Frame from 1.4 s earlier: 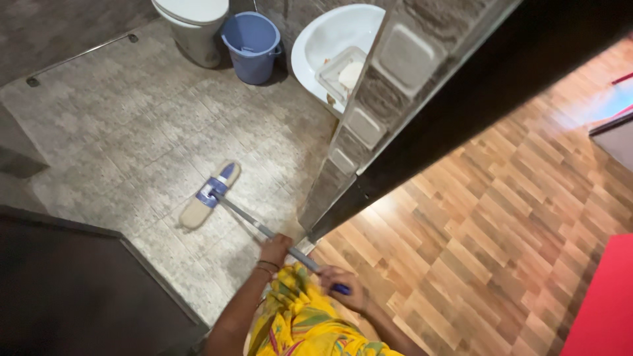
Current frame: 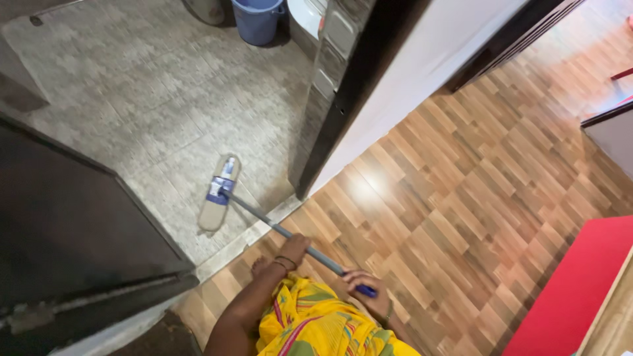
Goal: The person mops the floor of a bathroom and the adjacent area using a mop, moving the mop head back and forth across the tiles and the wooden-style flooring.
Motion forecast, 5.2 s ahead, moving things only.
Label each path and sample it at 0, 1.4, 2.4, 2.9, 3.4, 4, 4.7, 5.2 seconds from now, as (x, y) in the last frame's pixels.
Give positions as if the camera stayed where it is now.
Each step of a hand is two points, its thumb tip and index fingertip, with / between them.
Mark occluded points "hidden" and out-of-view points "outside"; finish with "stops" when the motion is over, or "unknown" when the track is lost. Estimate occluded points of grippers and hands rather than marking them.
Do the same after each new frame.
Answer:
flat mop with grey handle and blue-beige head: (255, 213) (233, 196) (216, 189) (226, 194) (291, 226) (223, 151) (286, 217) (267, 187)
left hand: (305, 248)/(309, 245) (273, 230)/(274, 224) (267, 206)/(268, 209) (275, 221)/(276, 212) (338, 272)/(341, 267) (260, 197)/(261, 179) (327, 263)/(331, 257) (307, 229)/(313, 226)
right hand: (347, 292)/(350, 290) (292, 281)/(295, 273) (286, 259)/(291, 255) (304, 274)/(305, 269) (378, 334)/(379, 329) (271, 229)/(274, 227) (356, 319)/(359, 314) (326, 277)/(331, 277)

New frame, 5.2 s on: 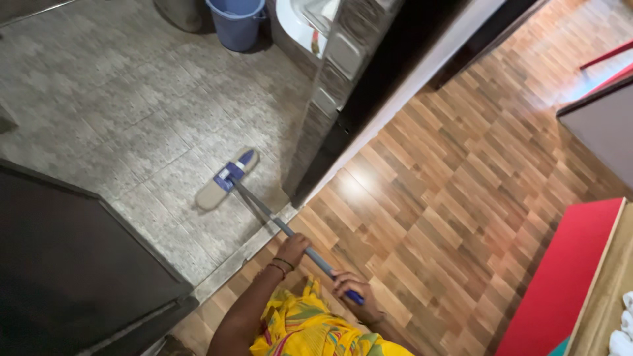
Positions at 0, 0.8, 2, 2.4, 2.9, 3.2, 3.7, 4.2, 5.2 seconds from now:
flat mop with grey handle and blue-beige head: (263, 209) (257, 205) (244, 174) (252, 177) (219, 104) (245, 142) (252, 142) (252, 79) (277, 105)
left hand: (308, 245)/(313, 242) (302, 253)/(309, 249) (291, 216)/(295, 216) (299, 228)/(305, 227) (247, 153)/(249, 130) (279, 184)/(285, 170) (279, 188)/(284, 178) (274, 131)/(276, 109) (290, 168)/(297, 148)
right hand: (334, 296)/(339, 295) (339, 309)/(339, 306) (312, 268)/(315, 263) (323, 283)/(326, 282) (252, 168)/(254, 165) (294, 220)/(294, 218) (289, 235)/(290, 233) (279, 139)/(278, 135) (282, 185)/(283, 184)

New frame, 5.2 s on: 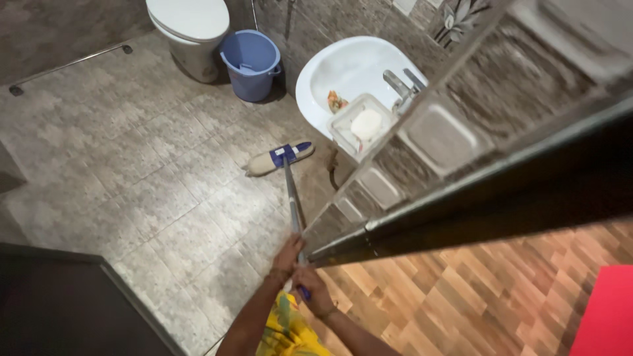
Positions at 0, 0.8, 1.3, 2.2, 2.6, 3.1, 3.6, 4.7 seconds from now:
flat mop with grey handle and blue-beige head: (291, 192) (297, 250) (299, 278) (256, 238) (299, 308) (258, 280) (234, 291) (229, 318)
left hand: (304, 255)/(311, 233) (321, 306)/(326, 297) outside/(359, 349) (296, 282)/(301, 275) (355, 354)/(358, 341) (307, 308)/(308, 304) (276, 304)/(278, 293) (269, 329)/(275, 320)
right hand: (297, 286)/(298, 287) outside outside (309, 331)/(319, 333) outside outside outside outside

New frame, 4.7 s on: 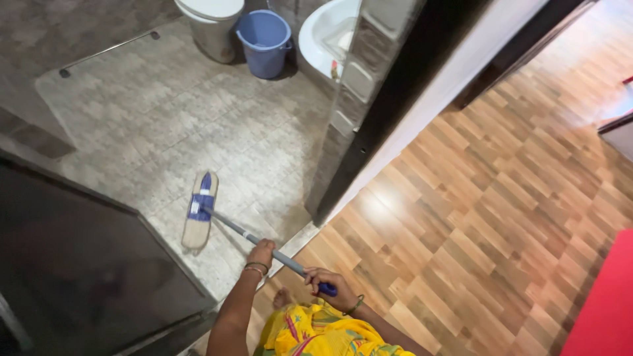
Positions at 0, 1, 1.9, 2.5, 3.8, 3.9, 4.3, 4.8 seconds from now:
flat mop with grey handle and blue-beige head: (237, 229) (254, 226) (289, 262) (208, 215) (250, 205) (235, 194) (265, 228) (310, 253)
left hand: (273, 249)/(279, 242) (302, 245)/(299, 236) (344, 298)/(340, 290) (247, 239)/(245, 220) (290, 231)/(294, 231) (269, 229)/(271, 212) (303, 251)/(301, 243) (355, 292)/(359, 287)
right hand: (311, 293)/(316, 290) (329, 281)/(329, 280) outside/(387, 342) (267, 273)/(270, 269) (313, 279)/(314, 274) (283, 263)/(286, 257) (333, 301)/(333, 295) (394, 350)/(397, 350)

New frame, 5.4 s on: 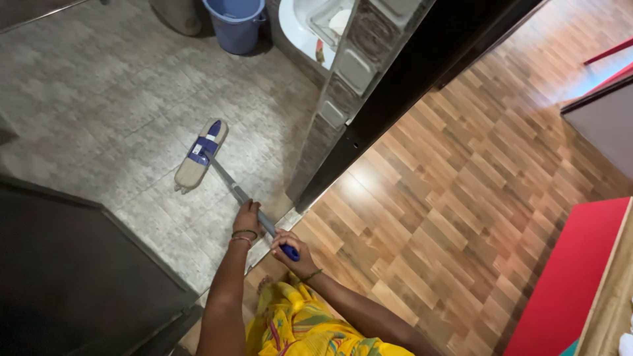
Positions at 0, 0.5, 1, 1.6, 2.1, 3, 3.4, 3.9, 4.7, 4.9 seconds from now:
flat mop with grey handle and blue-beige head: (229, 181) (271, 241) (284, 259) (254, 248) (262, 237) (220, 228) (284, 250) (255, 220) (265, 239) (292, 243)
left hand: (260, 217)/(263, 197) (315, 273)/(315, 259) (342, 284)/(331, 284) (317, 268)/(309, 268) (322, 268)/(320, 262) (259, 242)/(265, 233) (333, 283)/(335, 276) (297, 257)/(304, 250) (306, 269)/(308, 258) (326, 279)/(331, 267)
right hand: (275, 253)/(276, 248) (357, 321)/(356, 314) (390, 337)/(383, 334) (360, 319)/(353, 316) (382, 311)/(375, 311) (299, 290)/(300, 287) (375, 329)/(376, 326) (326, 306)/(328, 304) (340, 321)/(342, 317) (365, 341)/(367, 335)

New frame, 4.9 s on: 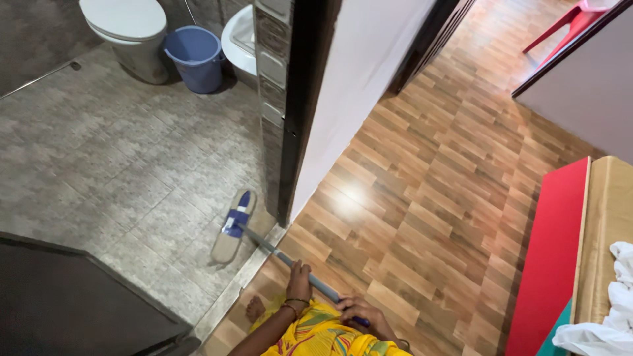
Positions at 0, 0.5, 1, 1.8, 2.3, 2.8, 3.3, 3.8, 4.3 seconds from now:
flat mop with grey handle and blue-beige head: (266, 244) (254, 224) (199, 184) (204, 151) (244, 192) (224, 172) (199, 211) (270, 261) (228, 259)
left hand: (307, 278)/(310, 265) (299, 251)/(303, 242) (240, 224)/(239, 204) (239, 186)/(243, 177) (292, 234)/(295, 230) (267, 204)/(268, 206) (247, 234)/(251, 230) (329, 291)/(332, 287) (267, 275)/(266, 263)
right hand: (345, 327)/(345, 320) (332, 313)/(335, 310) (252, 251)/(251, 247) (252, 219)/(250, 215) (318, 277)/(318, 274) (281, 257)/(282, 254) (275, 268)/(277, 266) (379, 337)/(378, 333) (296, 312)/(298, 310)

